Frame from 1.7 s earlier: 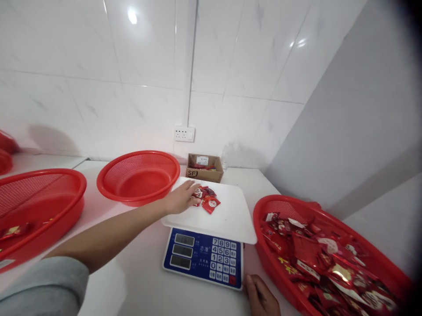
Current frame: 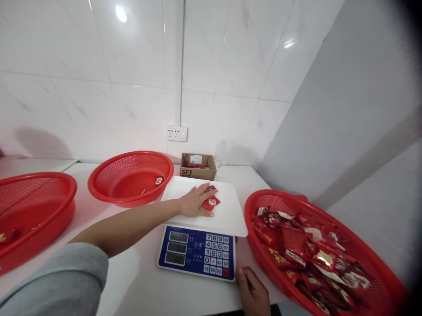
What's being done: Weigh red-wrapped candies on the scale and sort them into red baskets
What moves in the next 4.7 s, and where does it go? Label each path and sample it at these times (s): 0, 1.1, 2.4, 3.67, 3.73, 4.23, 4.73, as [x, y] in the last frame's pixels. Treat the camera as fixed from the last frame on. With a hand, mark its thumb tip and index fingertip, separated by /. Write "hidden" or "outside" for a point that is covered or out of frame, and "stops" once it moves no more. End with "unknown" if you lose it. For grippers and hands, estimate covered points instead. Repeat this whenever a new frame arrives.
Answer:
bunch of red-wrapped candies: [210, 198] [173, 162] [147, 182] stops
small orange-red candy: [189, 203] [189, 203] [183, 175] [138, 189] stops
left hand: [214, 217]/[217, 191] [180, 163]/[176, 158] [180, 179]/[185, 173] [198, 214]/[200, 202] [197, 215]/[199, 202] [197, 218]/[202, 206] [198, 221]/[203, 209]

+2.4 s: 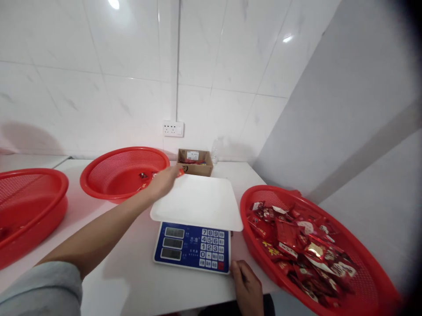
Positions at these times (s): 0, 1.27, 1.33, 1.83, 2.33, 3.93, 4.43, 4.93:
small orange-red candy: [180, 171] [134, 185] stops
handful of red and pink candies: hidden hidden hidden [255, 216] [254, 218] [203, 199] stops
left hand: [176, 175]/[182, 169] [194, 210]/[196, 198] [193, 210]/[196, 198] [193, 213]/[198, 202] [194, 217]/[199, 205] [188, 217]/[192, 210] stops

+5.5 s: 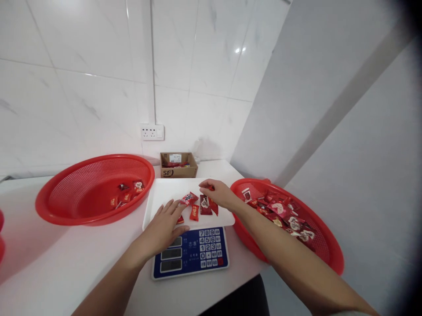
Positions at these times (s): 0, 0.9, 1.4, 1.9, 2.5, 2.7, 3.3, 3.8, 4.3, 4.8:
handful of red and pink candies: [196, 202] [192, 203] [196, 205] [196, 205] [196, 205] [196, 205] [196, 205] [196, 205] [197, 203] [207, 205]
large red candy packet: [212, 202] [198, 193] [200, 193] [200, 193] [200, 193] [200, 193] [200, 193] [200, 193] [200, 193] [208, 194]
white and dark red candy: [247, 195] [247, 195] [247, 195] [241, 199] [237, 199] [236, 200] [240, 184] [213, 206] stops
left hand: [187, 227]/[188, 206] [192, 234]/[195, 214] [190, 229]/[193, 209] [189, 229]/[192, 210] [167, 220]/[180, 214] [171, 215]/[181, 210] [177, 216]/[183, 212] [185, 218]/[186, 205] [197, 206]/[191, 184] [215, 204]/[210, 188]
right hand: [202, 189]/[200, 187] [199, 203]/[195, 188] [244, 202]/[245, 197] [239, 204]/[239, 201] [235, 204]/[238, 200] [236, 204]/[238, 201] [237, 186]/[238, 187] [229, 237]/[223, 230] [235, 250]/[229, 251] [237, 250]/[233, 257]

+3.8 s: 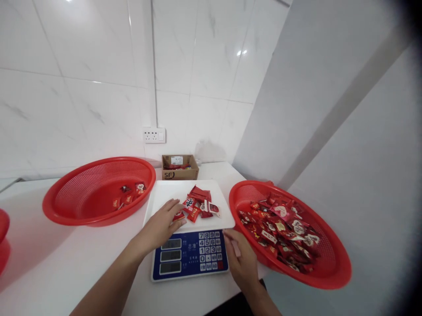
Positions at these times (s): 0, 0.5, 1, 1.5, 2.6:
handful of red and pink candies: [195, 207] [196, 205] [206, 207] [189, 206] [185, 203]
large red candy packet: [200, 194] [200, 194] [208, 196] [202, 200] [201, 206]
white and dark red candy: [212, 208] [212, 208] [212, 208] [200, 212] [188, 214]
left hand: [184, 219]/[185, 207] [196, 208]/[190, 186] [215, 206]/[210, 190] [203, 214]/[205, 186] [199, 221]/[203, 207]
right hand: [228, 239]/[222, 232] [234, 253]/[229, 254] [237, 253]/[233, 260] stops

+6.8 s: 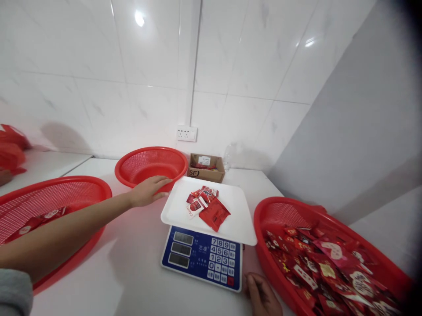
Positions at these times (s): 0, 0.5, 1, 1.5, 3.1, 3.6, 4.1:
handful of red and pink candies: [203, 195] [203, 195] [203, 195] [209, 194] [156, 167] stops
large red candy packet: [215, 214] [215, 214] [215, 214] [215, 214] [216, 211] [169, 165] hidden
white and dark red candy: [196, 207] [203, 207] [173, 171] stops
left hand: [168, 194]/[172, 183] [198, 211]/[207, 203] [182, 173]/[182, 170] [204, 200]/[205, 196] [225, 217]/[221, 203] [179, 165]/[171, 154] unknown

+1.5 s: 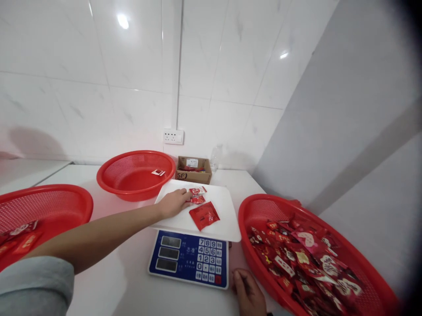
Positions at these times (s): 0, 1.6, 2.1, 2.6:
handful of red and pink candies: [195, 195] [143, 171] stops
large red candy packet: [204, 216] [203, 211] [156, 169] hidden
left hand: [192, 202]/[192, 198] [212, 217]/[208, 203] [166, 168]/[157, 157] unknown

